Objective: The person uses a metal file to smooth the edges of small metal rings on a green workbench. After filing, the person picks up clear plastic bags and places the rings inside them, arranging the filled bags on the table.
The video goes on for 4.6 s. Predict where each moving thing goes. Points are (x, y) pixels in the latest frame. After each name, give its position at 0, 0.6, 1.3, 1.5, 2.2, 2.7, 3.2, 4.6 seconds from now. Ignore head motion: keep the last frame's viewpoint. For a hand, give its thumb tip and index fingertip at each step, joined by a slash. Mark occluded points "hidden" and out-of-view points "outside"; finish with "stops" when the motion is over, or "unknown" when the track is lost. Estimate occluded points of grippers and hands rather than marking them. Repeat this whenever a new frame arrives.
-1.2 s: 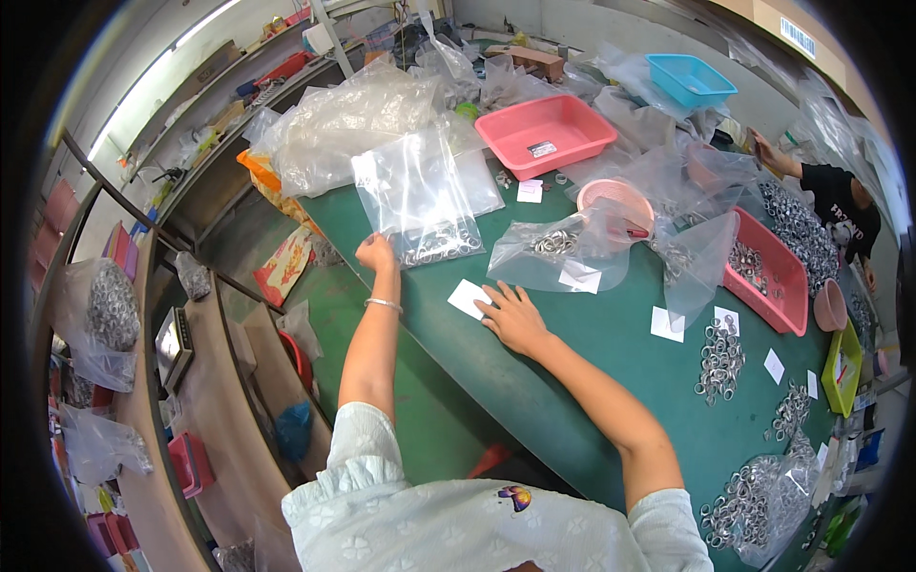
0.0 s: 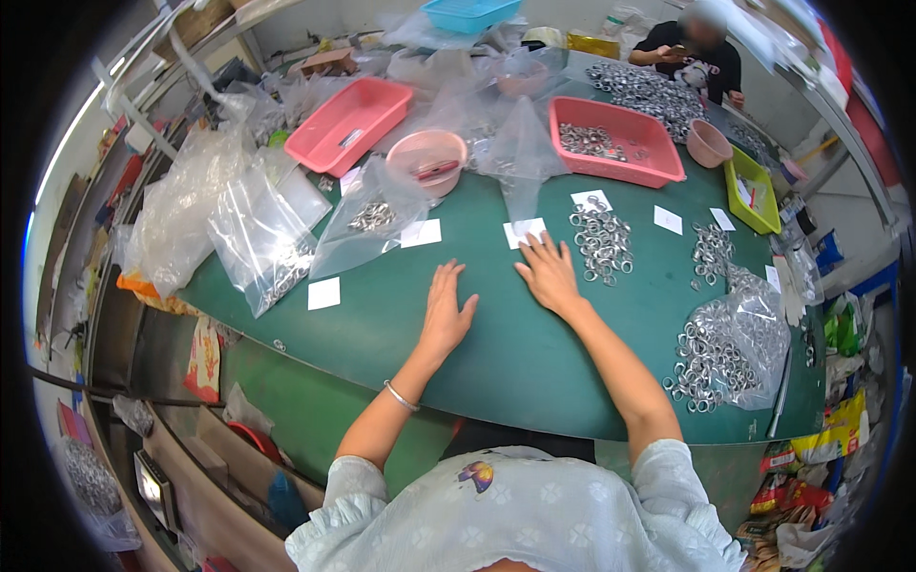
empty clear plastic bag: hidden hidden outside outside (825, 52) (643, 267) (577, 294) (526, 334)
left hand: (472, 298)/(461, 267) (561, 258)/(554, 227) (591, 246)/(585, 216) (589, 252)/(578, 216) (626, 259)/(601, 205) (560, 278)/(579, 239) (503, 300)/(505, 299) (568, 394)/(576, 359)
right hand: (518, 267)/(524, 243) (620, 252)/(623, 235) (740, 34)/(748, 33) (734, 41)/(740, 27) unknown

